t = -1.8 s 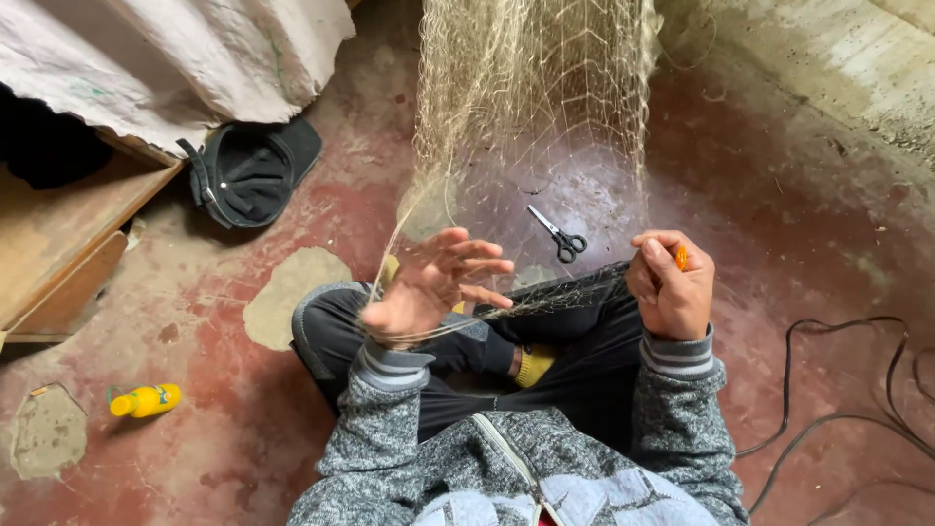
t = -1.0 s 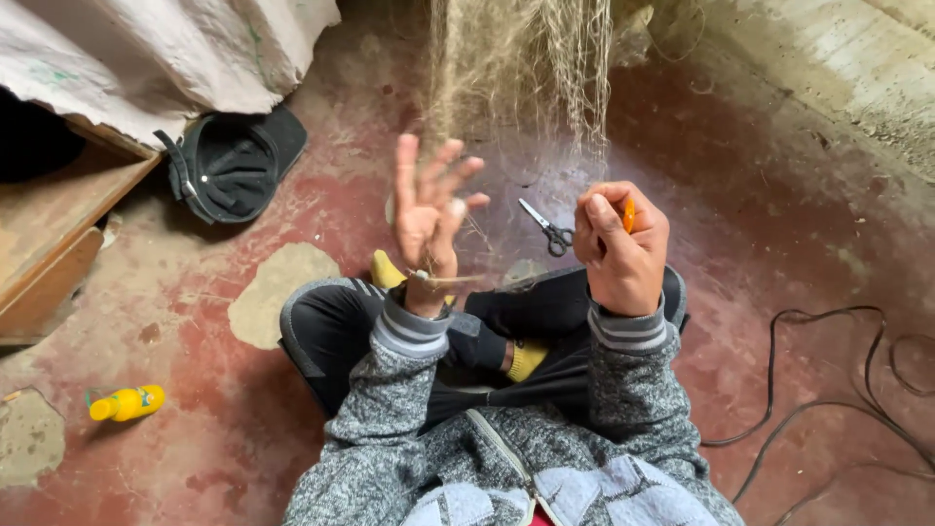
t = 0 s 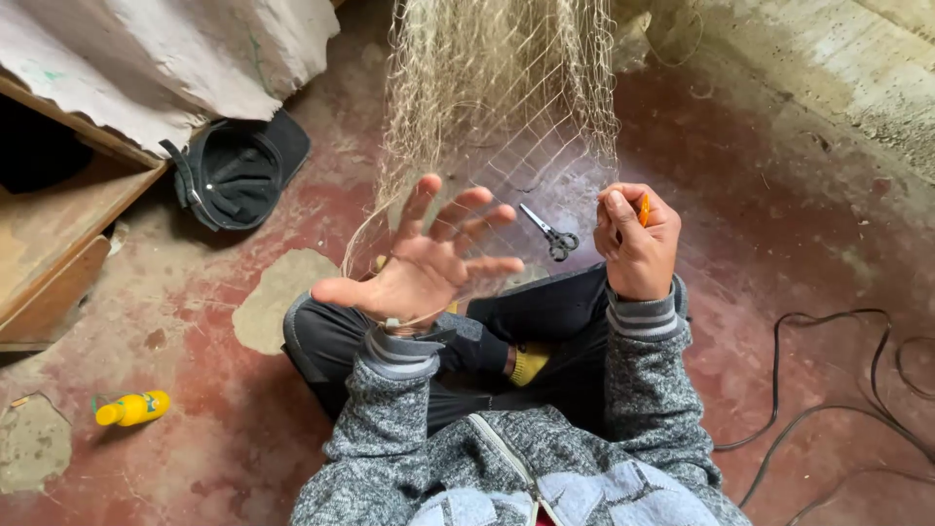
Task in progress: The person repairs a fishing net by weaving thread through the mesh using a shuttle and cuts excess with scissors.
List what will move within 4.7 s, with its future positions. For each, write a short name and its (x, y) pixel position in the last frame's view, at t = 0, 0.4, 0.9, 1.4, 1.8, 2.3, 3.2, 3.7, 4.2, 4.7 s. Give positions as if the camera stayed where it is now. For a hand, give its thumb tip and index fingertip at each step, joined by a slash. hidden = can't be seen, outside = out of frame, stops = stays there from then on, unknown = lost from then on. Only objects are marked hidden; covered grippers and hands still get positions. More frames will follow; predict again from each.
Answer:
pale fishing net: (497, 110) (479, 101) (481, 101) (480, 95) (501, 91) (519, 101) (495, 109) (485, 97) (487, 82) (502, 85)
orange netting shuttle: (643, 212) (664, 197) (573, 205) (642, 210) (645, 209) (665, 194) (634, 200) (548, 218) (527, 249) (620, 222)
left hand: (324, 303)/(425, 170) (383, 298)/(507, 207) (426, 297)/(508, 205) (384, 199)/(333, 160) (322, 232)/(385, 159) (335, 320)/(426, 213) (431, 251)/(507, 229) (460, 204)/(468, 190) (448, 163)/(492, 149) (396, 179)/(416, 179)
right hand: (615, 196)/(605, 196) (630, 174)/(638, 154) (530, 200)/(532, 193) (609, 191)/(609, 189) (615, 192)/(612, 190) (639, 175)/(634, 172) (614, 178)/(602, 165) (521, 211)/(511, 205) (494, 250)/(491, 226) (588, 214)/(588, 204)

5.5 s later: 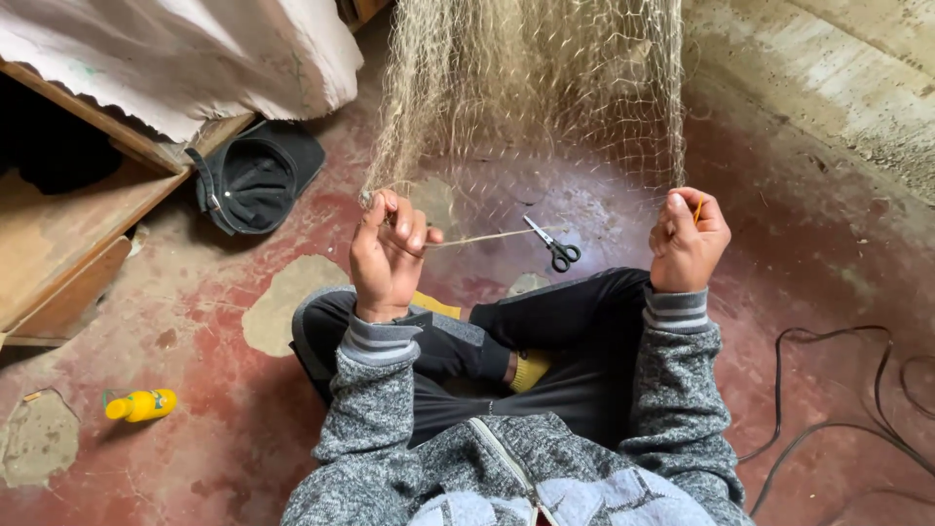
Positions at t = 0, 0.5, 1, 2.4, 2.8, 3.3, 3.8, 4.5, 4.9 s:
pale fishing net: (529, 99) (528, 99) (476, 113) (527, 92) (520, 95) (475, 95) (486, 79) (499, 65) (499, 68)
orange netting shuttle: (697, 213) (697, 185) hidden (614, 231) (596, 248) (607, 231) (580, 166) (649, 162) (621, 168)
left hand: (380, 198)/(392, 209) (394, 217)/(409, 228) (441, 228)/(458, 235) (367, 207)/(474, 131) (367, 239)/(498, 165) (366, 238)/(489, 182) (425, 224)/(371, 143) (381, 194)/(304, 157) (339, 179)/(383, 173)
right hand: (677, 196)/(677, 194) (674, 173)/(676, 169) (481, 281)/(463, 284) (637, 204)/(614, 186) (590, 215)/(567, 204) (581, 211)/(566, 193) (565, 160)/(560, 163) (632, 151)/(625, 157) (606, 160)/(600, 165)

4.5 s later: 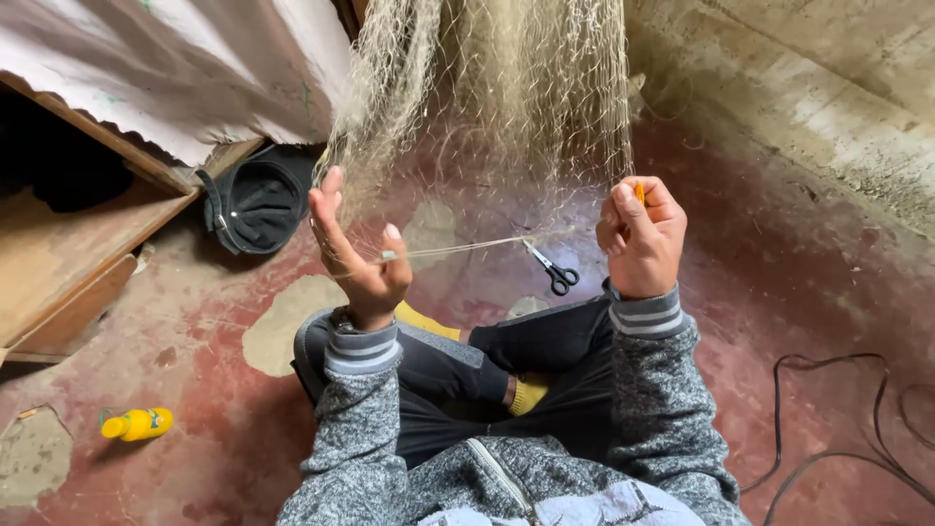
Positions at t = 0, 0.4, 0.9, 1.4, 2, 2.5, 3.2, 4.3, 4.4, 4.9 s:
pale fishing net: (497, 105) (497, 107) (501, 112) (488, 111) (491, 100) (497, 97) (499, 111) (467, 107) (465, 106) (472, 102)
orange netting shuttle: (640, 196) (614, 201) (613, 208) (627, 199) (645, 188) (635, 205) (637, 202) (574, 176) (580, 177) (584, 192)
left hand: (383, 223)/(310, 188) (343, 209)/(385, 203) (341, 256)/(477, 162) (392, 251)/(486, 171) (384, 218)/(354, 161) (323, 151)/(305, 122) (403, 304)/(406, 138) (422, 247)/(367, 153) (407, 240)/(363, 152) (384, 223)/(321, 151)
right hand: (624, 185)/(618, 190) (599, 192)/(593, 197) (595, 202)/(590, 206) (542, 179)/(538, 181) (615, 182)/(608, 176) (608, 198)/(599, 189) (610, 196)/(602, 195) (539, 169)/(534, 165) (547, 169)/(542, 166) (553, 187)/(547, 184)

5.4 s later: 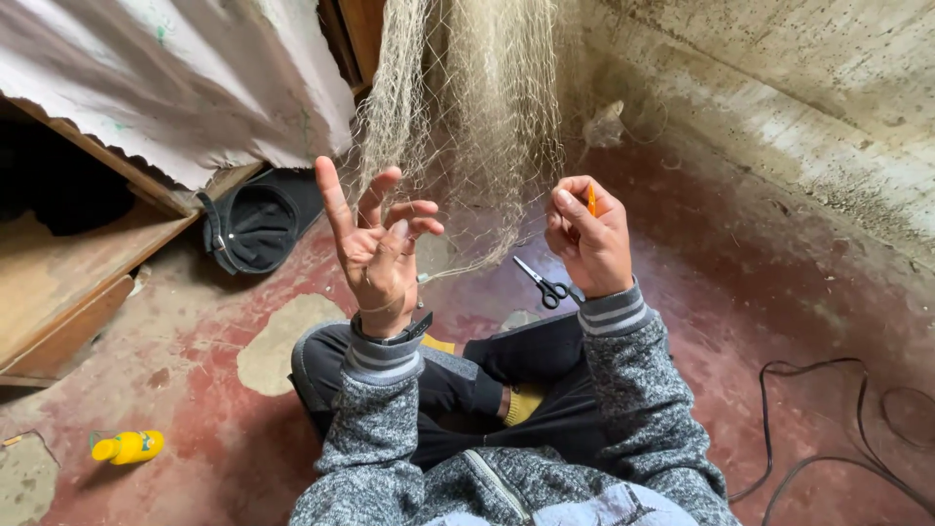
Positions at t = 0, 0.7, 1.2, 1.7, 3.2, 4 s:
pale fishing net: (467, 117) (472, 117) (476, 119) (488, 122) (512, 125) (509, 122)
orange netting shuttle: (590, 200) (601, 201) (591, 208) (600, 209) (635, 327) (618, 308)
left hand: (403, 223)/(320, 167) (382, 238)/(330, 168) (353, 260)/(399, 162) (452, 301)/(438, 196) (384, 210)/(353, 172) (363, 216)/(452, 176)
right hand: (563, 191)/(558, 190) (574, 193)/(568, 194) (565, 200)/(560, 200) (576, 199)/(568, 198) (641, 303)/(617, 302) (621, 283)/(602, 278)

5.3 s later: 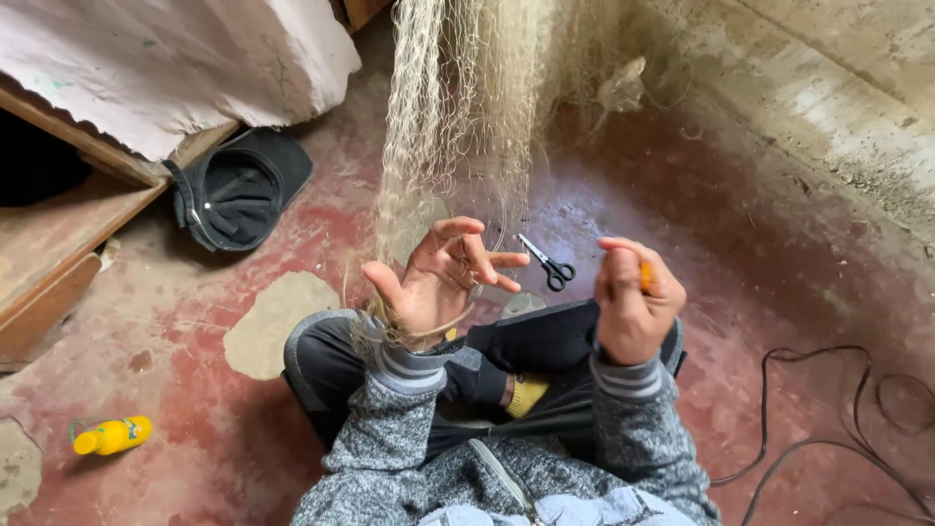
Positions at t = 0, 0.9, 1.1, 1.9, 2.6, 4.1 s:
pale fishing net: (465, 117) (458, 120) (471, 126) (532, 135) (565, 152) (498, 164)
orange netting shuttle: (644, 276) (547, 324) (535, 333) (651, 334) (686, 328) (661, 315)
left hand: (357, 268)/(475, 225) (355, 274)/(466, 212) (380, 259)/(485, 204) (411, 237)/(396, 151) (397, 276)/(489, 305) (381, 321)/(542, 300)
right hand: (619, 248)/(607, 238) (541, 291)/(520, 311) (542, 286)/(502, 275) (685, 301)/(658, 308) (727, 298)/(701, 296) (673, 280)/(646, 271)

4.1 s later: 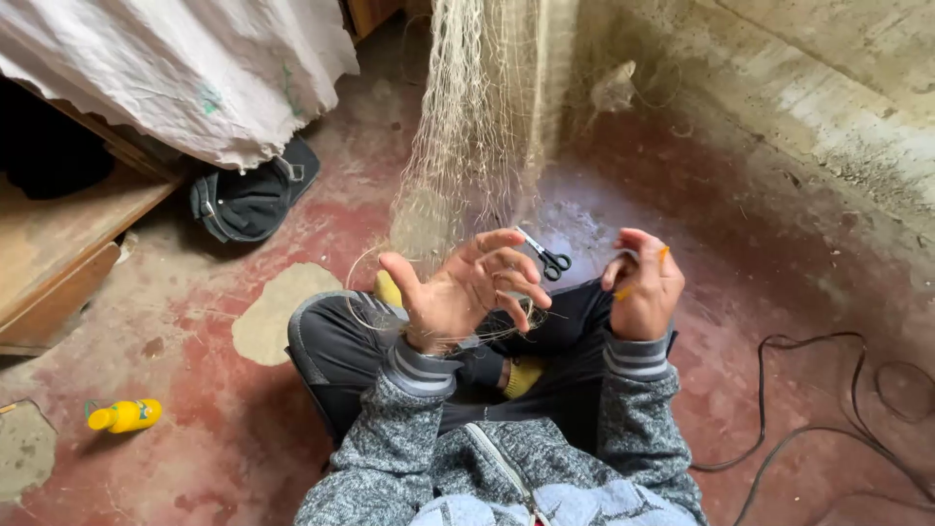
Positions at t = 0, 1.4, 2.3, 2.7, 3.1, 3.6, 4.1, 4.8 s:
pale fishing net: (482, 124) (496, 133) (493, 130) (441, 120) (444, 119) (448, 116) (465, 117) (483, 120)
orange netting shuttle: (641, 273) (619, 261) (636, 251) (550, 235) (504, 220) (592, 235) (597, 272) (625, 269)
left hand: (375, 257)/(520, 237) (342, 264)/(451, 231) (301, 279)/(409, 233) (311, 285)/(425, 235) (308, 291)/(422, 242) (272, 290)/(358, 237) (287, 268)/(372, 237) (293, 262)/(376, 239)
right hand: (651, 239)/(627, 233) (615, 236)/(605, 241) (633, 218)/(622, 217) (511, 233)/(518, 197) (469, 208)/(466, 205) (578, 212)/(577, 216) (582, 254)/(580, 263) (623, 246)/(609, 257)

